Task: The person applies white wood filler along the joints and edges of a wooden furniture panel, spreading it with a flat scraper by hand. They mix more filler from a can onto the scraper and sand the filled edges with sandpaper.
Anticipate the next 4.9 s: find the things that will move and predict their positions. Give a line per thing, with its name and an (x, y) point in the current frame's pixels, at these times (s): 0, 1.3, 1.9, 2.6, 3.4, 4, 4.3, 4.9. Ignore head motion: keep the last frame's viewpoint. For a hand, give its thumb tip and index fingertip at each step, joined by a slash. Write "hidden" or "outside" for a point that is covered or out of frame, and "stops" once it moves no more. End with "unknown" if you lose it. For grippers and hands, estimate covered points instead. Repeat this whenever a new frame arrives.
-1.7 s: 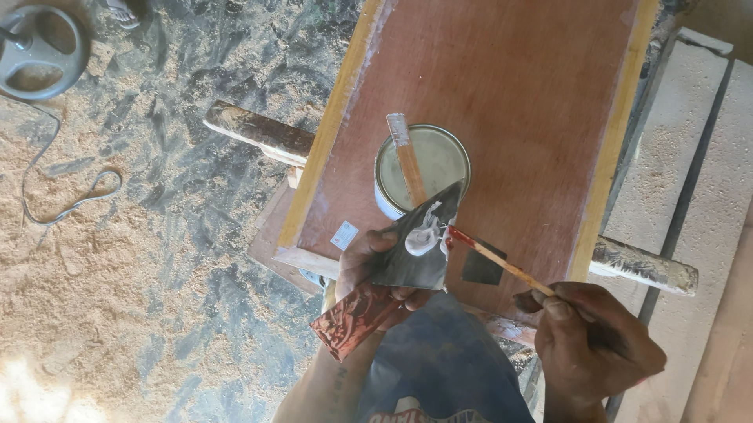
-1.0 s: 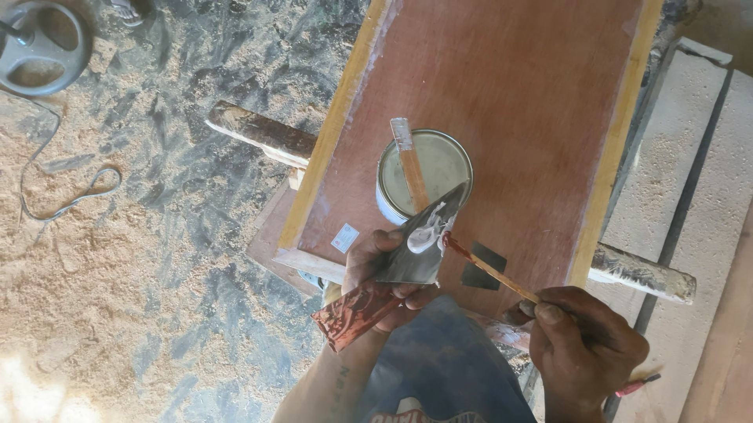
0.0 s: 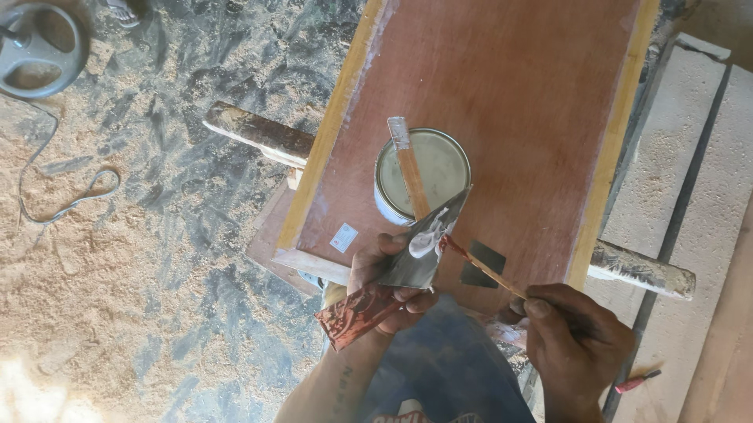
dark metal mixing plate with filler: (422, 249) (426, 227) (376, 194) (363, 212) (342, 258) (360, 263) (367, 252) (364, 261)
flat metal scraper: (482, 266) (482, 266) (482, 266) (482, 266) (482, 265) (478, 260) (482, 258) (562, 298)
red hardener packet: (360, 313) (384, 309) (416, 271) (428, 276) (430, 167) stops
thin wooden applicator stick: (492, 274) (532, 278) (499, 320) (480, 260) (462, 201) stops
left hand: (394, 241)/(427, 234) (390, 226)/(430, 210) (346, 215)/(355, 204) (348, 245)/(337, 228) (308, 272)/(313, 241) (327, 272)/(334, 260) (332, 262)/(340, 253) (321, 258)/(352, 235)
right hand: (542, 302)/(540, 288) (580, 315)/(575, 307) (540, 339)/(550, 327) (440, 304)/(455, 270) (474, 276)/(502, 245) (476, 275)/(502, 245) (475, 271)/(509, 241) (574, 302)/(568, 281)

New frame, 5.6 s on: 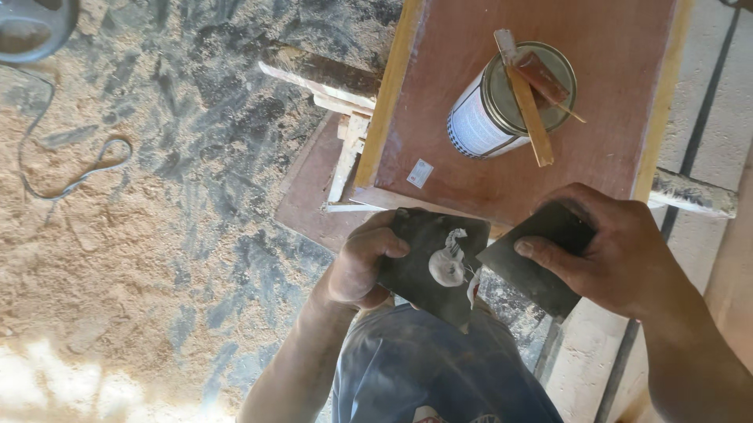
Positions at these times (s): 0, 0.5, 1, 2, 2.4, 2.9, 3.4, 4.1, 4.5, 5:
dark metal mixing plate with filler: (438, 263) (444, 264) (460, 267) (466, 295) (472, 300) (473, 306) (484, 311) (484, 308) (494, 303) (508, 296)
flat metal scraper: (538, 258) (538, 274) (551, 301) (546, 309) (533, 321) (537, 329) (543, 322) (535, 316) (554, 312) (549, 327)
left hand: (398, 243)/(431, 220) (410, 240)/(450, 225) (427, 244)/(466, 233) (440, 273)/(478, 254) (447, 280)/(482, 254) (452, 287)/(485, 258) (458, 289)/(482, 266) (460, 291)/(497, 261) (472, 288)/(504, 261) (478, 273)/(516, 247)
right hand: (524, 248)/(543, 215) (525, 268)/(537, 243) (537, 288)/(545, 261) (532, 310)/(543, 275) (559, 347)/(532, 324) (570, 371)/(527, 340) (569, 372)/(527, 341) (570, 363)/(535, 334) (573, 362)/(546, 329) (594, 352)/(560, 325)

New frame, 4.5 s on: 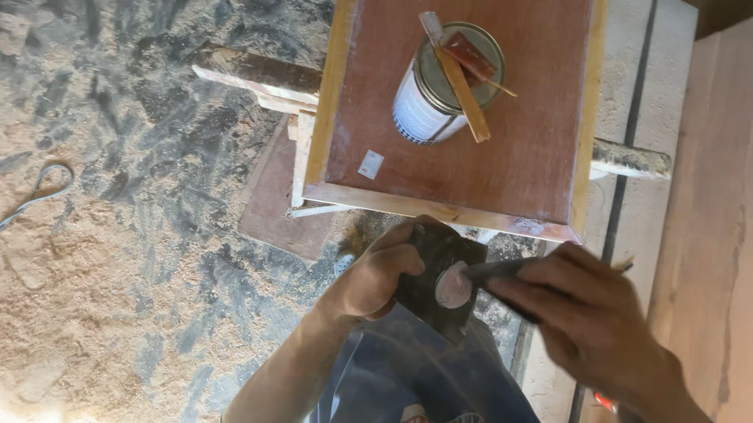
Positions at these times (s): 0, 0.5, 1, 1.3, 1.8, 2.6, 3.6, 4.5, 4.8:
dark metal mixing plate with filler: (442, 280) (455, 271) (448, 267) (447, 269) (447, 274) (437, 254) (460, 251) (475, 254) (474, 257)
flat metal scraper: (504, 282) (502, 296) (504, 296) (517, 281) (519, 279) (531, 314) (540, 297) (532, 319) (572, 324)
left hand: (419, 267)/(449, 237) (423, 252)/(459, 222) (417, 253)/(454, 222) (417, 258)/(449, 228) (414, 260)/(450, 225) (391, 238)/(433, 210) (424, 252)/(441, 219) (438, 249)/(458, 213) (436, 246)/(461, 213)
right hand: (521, 327)/(490, 297) (541, 314)/(504, 291) (537, 306)/(500, 281) (548, 308)/(506, 280) (532, 314)/(496, 292) (535, 353)/(522, 322) (556, 304)/(572, 285) (526, 328)/(546, 329) (578, 310)/(598, 292)

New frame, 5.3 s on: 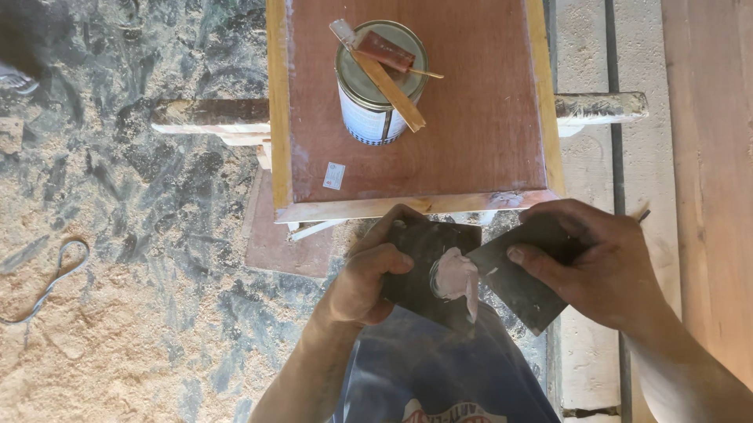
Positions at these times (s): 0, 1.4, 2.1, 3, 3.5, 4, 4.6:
dark metal mixing plate with filler: (438, 270) (440, 263) (446, 264) (483, 308) (619, 312) (740, 274) outside
flat metal scraper: (526, 270) (493, 274) (496, 286) (537, 334) (689, 313) outside outside
left hand: (402, 259)/(428, 222) (427, 281)/(416, 263) (435, 270)/(427, 268) (470, 319)/(461, 307) (592, 297)/(606, 269) (710, 258)/(723, 232) outside
right hand: (517, 254)/(525, 220) (520, 283)/(482, 264) (518, 292)/(487, 268) (561, 353)/(526, 325) (713, 360)/(683, 320) outside outside

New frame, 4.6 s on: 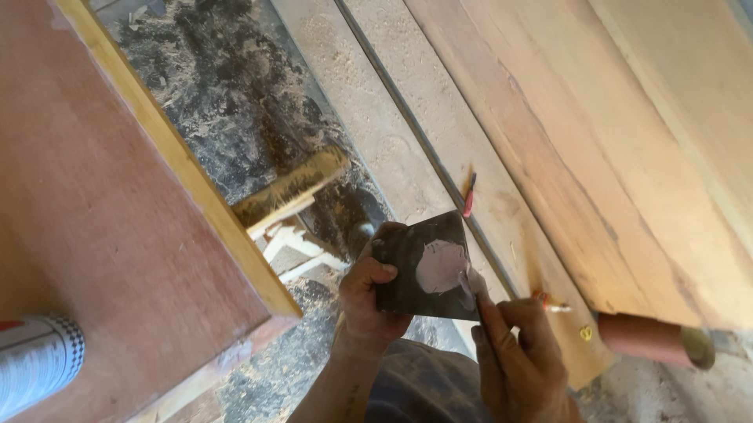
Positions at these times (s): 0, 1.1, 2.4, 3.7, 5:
dark metal mixing plate with filler: (427, 268) (400, 49) outside outside outside
flat metal scraper: (482, 303) (489, 68) outside outside hidden
left hand: (383, 268)/(407, 230) (367, 58)/(373, 28) outside outside outside
right hand: (485, 326)/(486, 303) (500, 65)/(507, 57) outside outside unknown

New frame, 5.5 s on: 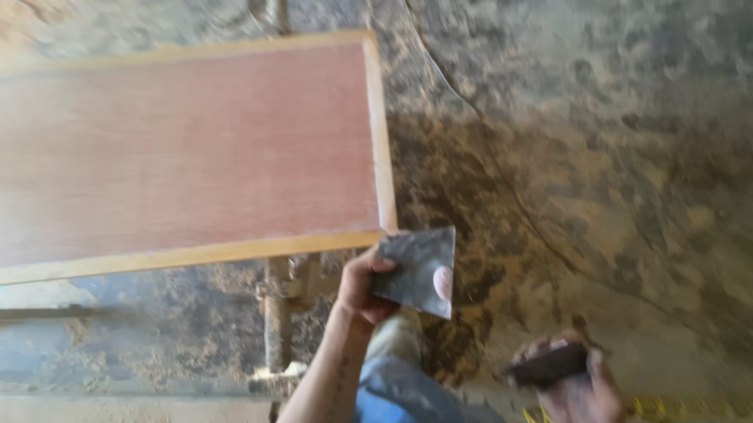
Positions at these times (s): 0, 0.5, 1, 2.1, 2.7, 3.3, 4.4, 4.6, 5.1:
dark metal mixing plate with filler: (418, 270) (459, 165) (438, 124) (335, 151) (333, 144) (334, 144) (337, 107) (327, 84) (329, 80)
flat metal scraper: (548, 365) (519, 142) (479, 124) (378, 125) (388, 119) (400, 118) (381, 69) (381, 59) (380, 45)
left hand: (384, 262)/(411, 236) (436, 157)/(457, 138) (417, 125)/(422, 111) (328, 167)/(323, 152) (327, 162)/(319, 146) (327, 162)/(323, 147) (328, 127)/(327, 111) (322, 102)/(318, 87) (320, 95)/(315, 83)
right hand: (592, 358)/(557, 344) (513, 176)/(513, 160) (490, 120)/(485, 114) (394, 140)/(381, 142) (400, 136)/(393, 139) (414, 130)/(405, 133) (394, 87)/(387, 88) (394, 81)/(389, 82) (389, 60)/(380, 62)

